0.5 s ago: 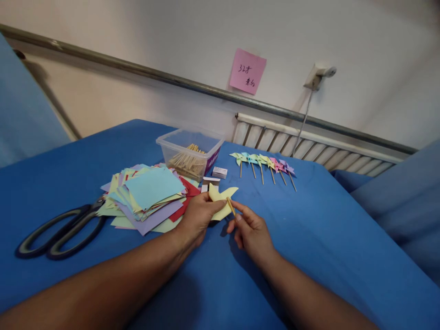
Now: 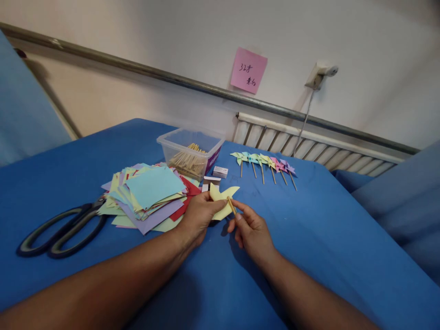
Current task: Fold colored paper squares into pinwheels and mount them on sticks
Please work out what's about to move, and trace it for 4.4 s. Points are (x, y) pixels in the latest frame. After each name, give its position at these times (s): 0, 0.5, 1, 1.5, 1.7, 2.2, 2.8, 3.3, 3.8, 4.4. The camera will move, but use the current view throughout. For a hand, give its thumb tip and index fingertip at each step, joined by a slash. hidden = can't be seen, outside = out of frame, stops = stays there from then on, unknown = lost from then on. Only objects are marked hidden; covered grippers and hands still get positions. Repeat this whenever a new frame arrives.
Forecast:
left hand: (231, 202)/(228, 200) (230, 203)/(228, 201) (232, 202)/(226, 200) (232, 202)/(226, 201) (231, 203)/(226, 200) (232, 202)/(226, 201) (231, 201)/(225, 198) (232, 200)/(223, 194) stops

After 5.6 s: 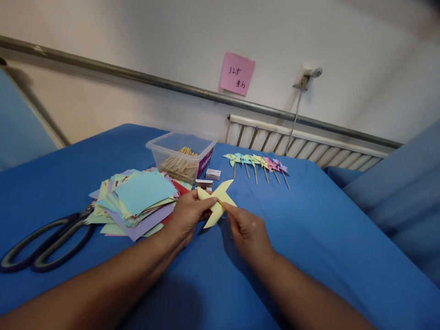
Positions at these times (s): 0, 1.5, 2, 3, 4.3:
yellow paper pinwheel: (217, 200) (224, 200) (224, 205) (228, 213) (222, 205)
wooden stick: (226, 212) (237, 230) (238, 238) (241, 242) (231, 224)
left hand: (221, 198)/(214, 198) (222, 201)/(219, 194) (223, 204)/(216, 206) (228, 211)/(219, 213) (222, 203)/(214, 204)
right hand: (232, 219)/(221, 203) (229, 214)/(225, 213) (223, 216)/(226, 221) stops

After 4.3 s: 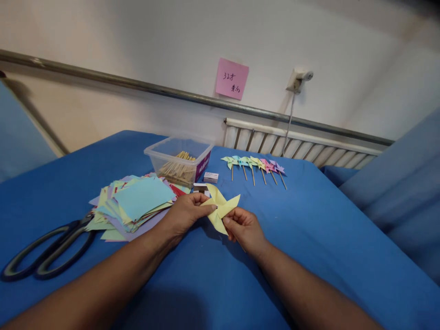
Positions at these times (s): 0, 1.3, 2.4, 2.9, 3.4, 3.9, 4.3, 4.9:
yellow paper pinwheel: (220, 208) (217, 197) (217, 201) stops
wooden stick: (229, 226) (226, 210) (225, 213) stops
left hand: (220, 206)/(212, 207) (220, 201)/(216, 204) (222, 204)/(215, 197) stops
right hand: (221, 219)/(225, 223) (229, 214)/(224, 212) (227, 218)/(226, 220) (227, 219)/(225, 222) (225, 219)/(225, 224) stops

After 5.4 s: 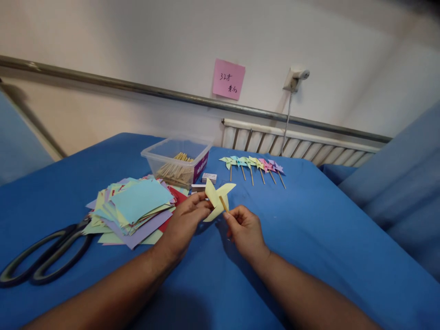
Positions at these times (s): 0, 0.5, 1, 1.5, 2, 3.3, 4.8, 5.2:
wooden stick: (226, 213) (224, 216) (226, 229) (228, 237) (226, 242) (226, 241) (222, 238) (212, 240)
left hand: (215, 210)/(217, 195) (218, 203)/(212, 196) (219, 204)/(211, 188) (217, 203)/(213, 198) (218, 204)/(212, 202) (215, 205)/(214, 204) (218, 204)/(220, 205) (213, 200)/(211, 205)
right hand: (224, 214)/(227, 222) (222, 216)/(223, 224) (220, 217)/(220, 225) (219, 218)/(217, 226) (216, 221)/(217, 231) (216, 221)/(214, 229) (215, 220)/(213, 229) (206, 238)/(210, 239)

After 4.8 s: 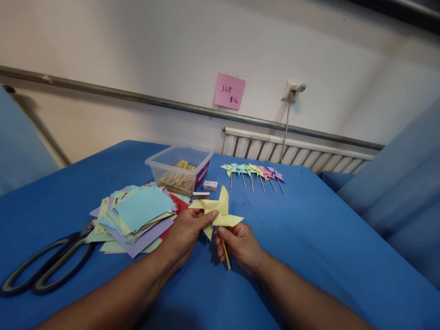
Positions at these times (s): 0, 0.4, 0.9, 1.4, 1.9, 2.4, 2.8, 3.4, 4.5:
yellow paper pinwheel: (217, 213) (213, 211) (213, 212) (213, 212) (211, 209) (207, 206) (205, 204) (203, 203) (201, 202)
wooden stick: (224, 247) (215, 248) (214, 249) (214, 249) (213, 244) (211, 239) (209, 236) (208, 236) (207, 232)
left hand: (221, 212)/(222, 213) (216, 208)/(213, 213) (217, 212)/(214, 214) (218, 211)/(217, 212) (215, 209)/(211, 210) (212, 206)/(209, 210) (212, 205)/(208, 206) (208, 201)/(206, 205) (206, 200)/(205, 202)
right hand: (218, 228)/(215, 237) (209, 247)/(213, 248) (210, 246)/(212, 249) (209, 247)/(212, 250) (207, 247)/(211, 245) (206, 246)/(211, 244) (203, 248)/(210, 245) (201, 249)/(210, 246) (200, 246)/(211, 246)

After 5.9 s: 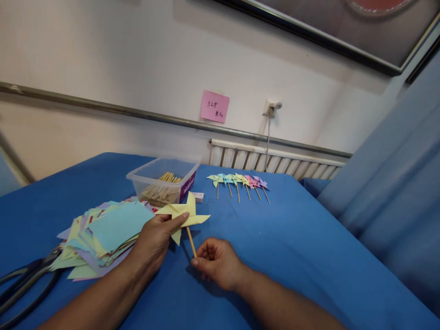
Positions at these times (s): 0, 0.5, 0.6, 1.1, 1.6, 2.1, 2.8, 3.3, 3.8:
yellow paper pinwheel: (184, 214) (185, 214) (185, 214) (217, 192) (216, 176) (268, 180) (267, 184) (265, 187) (265, 187)
wooden stick: (192, 244) (192, 243) (192, 243) (218, 213) (215, 189) (268, 191) (271, 195) (269, 199) (269, 199)
left hand: (192, 213)/(191, 214) (192, 214)/(188, 214) (192, 214)/(189, 215) (198, 219)/(196, 218) (198, 229)/(198, 226) (202, 230)/(201, 228) (205, 229)/(203, 228) (208, 244)/(210, 241) (177, 229)/(178, 229)
right hand: (185, 263)/(197, 261) (185, 263)/(196, 261) (185, 262)/(196, 260) (215, 220)/(217, 227) (216, 194)/(215, 199) (268, 196)/(267, 201) (273, 200)/(272, 202) (254, 200)/(254, 199) (199, 244)/(203, 242)

